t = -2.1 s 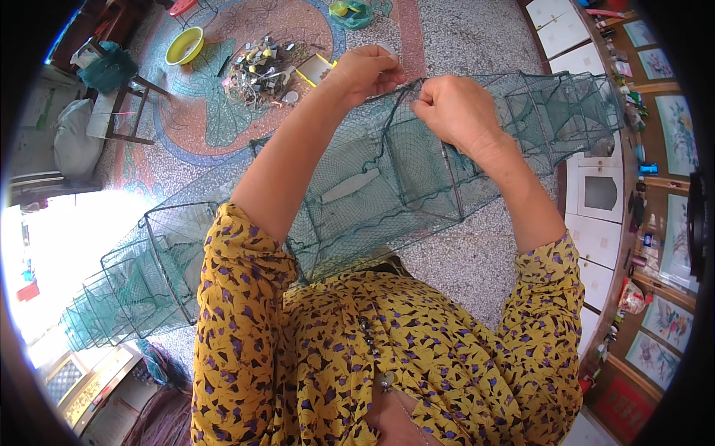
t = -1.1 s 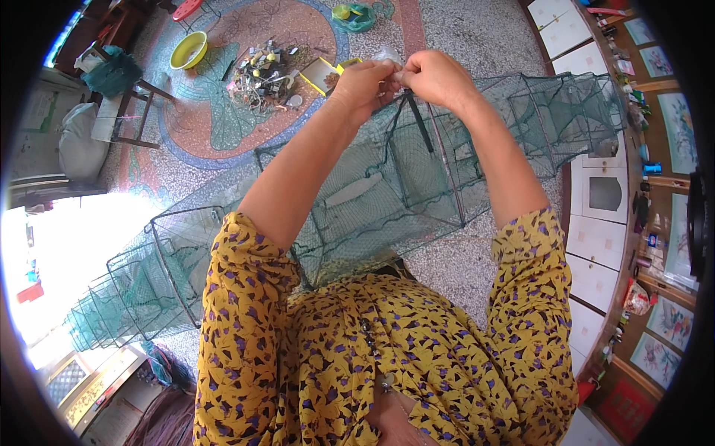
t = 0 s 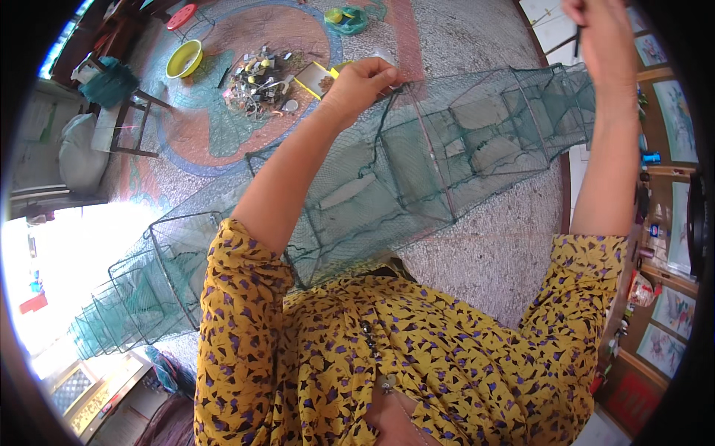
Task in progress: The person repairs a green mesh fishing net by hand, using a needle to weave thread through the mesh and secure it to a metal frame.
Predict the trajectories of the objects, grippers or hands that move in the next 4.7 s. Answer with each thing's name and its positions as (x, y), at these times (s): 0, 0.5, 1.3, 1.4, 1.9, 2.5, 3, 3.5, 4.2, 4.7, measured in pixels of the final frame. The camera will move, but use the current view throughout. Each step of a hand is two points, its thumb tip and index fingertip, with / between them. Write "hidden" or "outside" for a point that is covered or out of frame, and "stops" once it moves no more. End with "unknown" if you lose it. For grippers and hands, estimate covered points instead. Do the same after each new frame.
metal sewing needle: (513, 29) (416, 82) (384, 84) hidden hidden hidden hidden hidden hidden (400, 78)
dark green thread snips: (578, 41) hidden hidden hidden hidden (541, 102) hidden hidden hidden (423, 51)
left hand: (395, 72)/(399, 78) (381, 70)/(386, 76) (384, 87)/(389, 88) (385, 86)/(389, 86) (393, 80)/(401, 76) (393, 82)/(392, 81) (387, 179)/(371, 157) (383, 117)/(386, 114) (399, 115)/(402, 101) (411, 118)/(413, 102)
right hand: outside (436, 79)/(435, 78) (390, 84)/(401, 83) (387, 83)/(398, 81) unknown

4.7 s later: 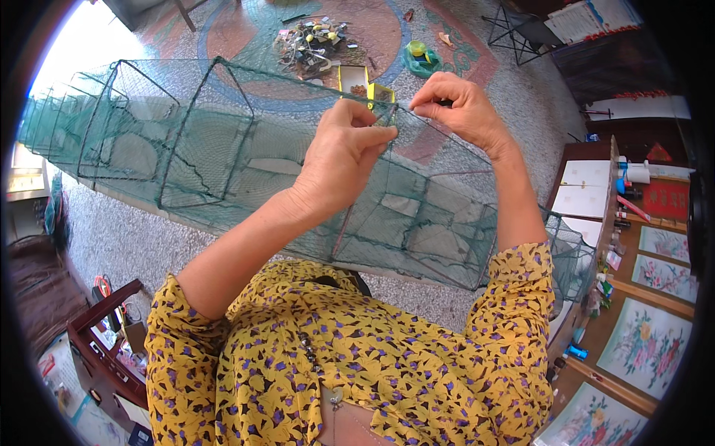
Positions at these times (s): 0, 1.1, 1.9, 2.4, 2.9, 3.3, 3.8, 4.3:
metal sewing needle: (403, 107) hidden hidden (395, 111) (400, 110) (387, 113) hidden hidden
dark green thread snips: (445, 103) (552, 76) (475, 111) (435, 118) (444, 119) (424, 118) (484, 95) (549, 76)
left hand: (378, 143)/(393, 132) (375, 142)/(384, 88) (369, 142)/(364, 119) (371, 143)/(369, 110) (376, 144)/(367, 111) (381, 142)/(368, 112) (376, 138)/(364, 120) (370, 140)/(360, 99)
right hand: (417, 107)/(418, 106) (623, 31)/(618, 61) (441, 94)/(445, 91) (412, 114)/(416, 112) (415, 116)/(419, 113) (396, 113)/(404, 107) (318, 76)/(329, 74) (611, 26)/(603, 32)

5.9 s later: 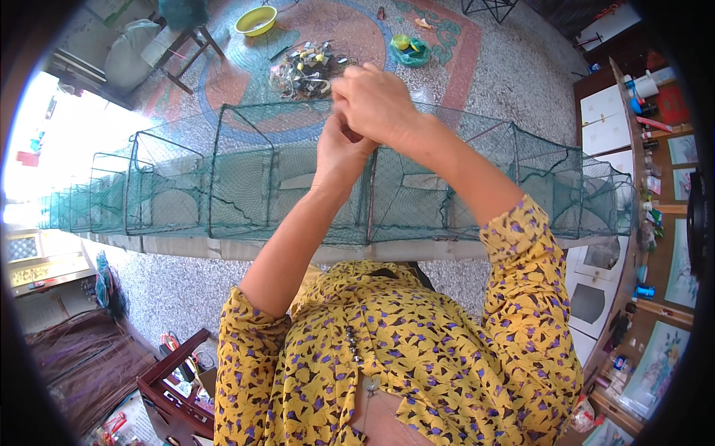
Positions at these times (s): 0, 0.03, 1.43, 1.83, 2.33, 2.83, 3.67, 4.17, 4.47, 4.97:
metal sewing needle: hidden hidden (359, 97) (357, 111) (333, 83) (276, 25) (378, 107) (348, 118) (319, 126) (372, 102)
dark green thread snips: hidden hidden hidden hidden hidden hidden (426, 112) (403, 91) (382, 71) (315, 23)
left hand: (385, 130)/(365, 116) (383, 130)/(363, 116) (355, 131)/(343, 120) (355, 132)/(338, 120) (355, 132)/(337, 120) (356, 138)/(357, 104) (336, 151)/(332, 137) (352, 152)/(331, 133) (351, 150)/(330, 137) (347, 149)/(320, 123)
right hand: (339, 102)/(345, 100) (331, 96)/(338, 93) (377, 93)/(378, 93) (372, 109)/(373, 104) (327, 111)/(331, 107) (276, 44)/(289, 42) (400, 110)/(399, 107) (356, 116)/(360, 110) (330, 121)/(339, 118) outside

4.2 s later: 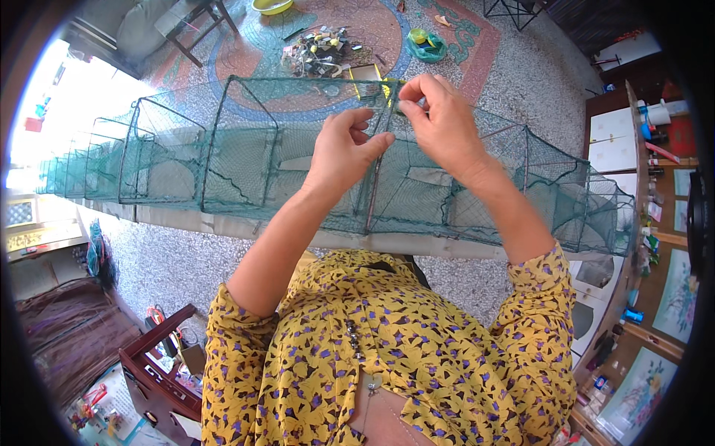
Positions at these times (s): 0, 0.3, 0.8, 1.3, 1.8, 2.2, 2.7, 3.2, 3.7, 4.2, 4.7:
metal sewing needle: (393, 106) (360, 109) (441, 96) (639, 115) (405, 118) (371, 107) hidden hidden hidden (408, 123) hidden
dark green thread snips: (472, 92) (467, 70) (446, 8) (642, 149) hidden hidden hidden (554, 323) (517, 204) hidden hidden
left hand: (390, 140)/(368, 118) (388, 138)/(365, 121) (386, 136)/(360, 106) (385, 137)/(391, 112) (385, 146)/(377, 129) (387, 144)/(368, 127) (391, 145)/(369, 116) (385, 144)/(386, 105) (386, 131)/(388, 121) (388, 148)/(377, 125) (378, 156)/(365, 139)
right hand: (402, 104)/(406, 100) (372, 105)/(381, 104) unknown

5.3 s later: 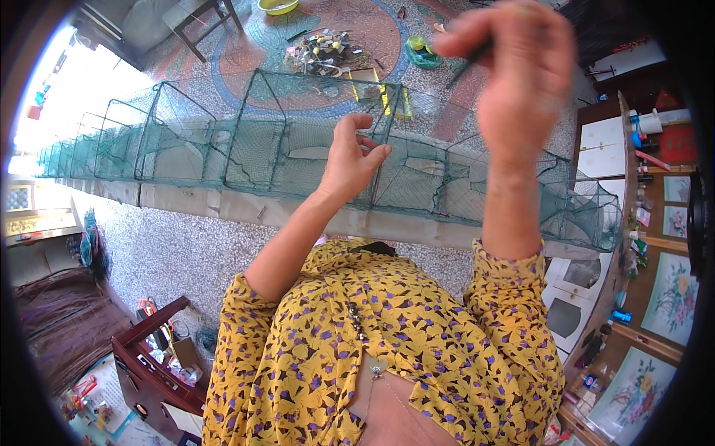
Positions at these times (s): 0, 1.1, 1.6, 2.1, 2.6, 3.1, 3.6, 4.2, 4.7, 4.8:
metal sewing needle: hidden (405, 130) (363, 127) (377, 130) (393, 133) (409, 137) (379, 131) (420, 103) (511, 52) (475, 81)
dark green thread snips: (467, 65) hidden hidden hidden (491, 150) hidden hidden hidden (449, 164) (471, 143)
left hand: (386, 148)/(367, 122) (385, 153)/(377, 137) (388, 153)/(373, 136) (389, 152)/(368, 125) (387, 151)/(395, 126) (384, 159)/(378, 140) (387, 161)/(371, 139) (383, 157)/(373, 123) (388, 163)/(397, 131) (386, 159)/(390, 137)
right hand: (517, 18)/(495, 18) (421, 132)/(424, 129) (377, 125)/(381, 120) (399, 40)/(393, 37) (551, 88)/(536, 73) (424, 136)/(428, 132) (389, 126)/(393, 119) (315, 121)/(322, 116) (504, 89)/(478, 80) (469, 89)/(461, 88)

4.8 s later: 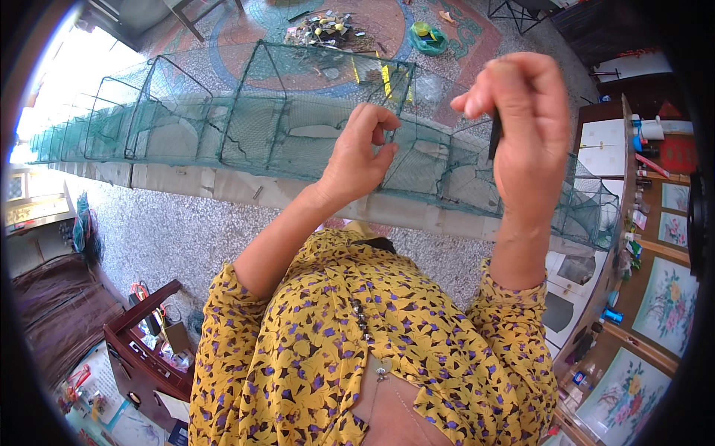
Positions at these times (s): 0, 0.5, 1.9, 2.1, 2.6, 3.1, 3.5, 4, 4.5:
metal sewing needle: (506, 68) (411, 128) (420, 21) hidden hidden hidden hidden hidden (404, 113)
dark green thread snips: (495, 134) hidden hidden (503, 116) (440, 127) (403, 137) (412, 147) (424, 162) (437, 179)
left hand: (391, 144)/(397, 121) (395, 158)/(378, 130) (393, 152)/(398, 119) (380, 134)/(384, 127) (366, 151)/(369, 148) (374, 154)/(367, 149) (383, 145)/(382, 145) (371, 148)/(373, 144) (365, 146)/(359, 129)
right hand: (497, 75)/(487, 74) (427, 131)/(429, 130) (429, 49)/(428, 46) (464, 95)/(462, 82) (462, 124)/(462, 130) (381, 140)/(395, 141) (395, 132)/(405, 134) (406, 135)/(404, 139) (420, 116)/(421, 112)

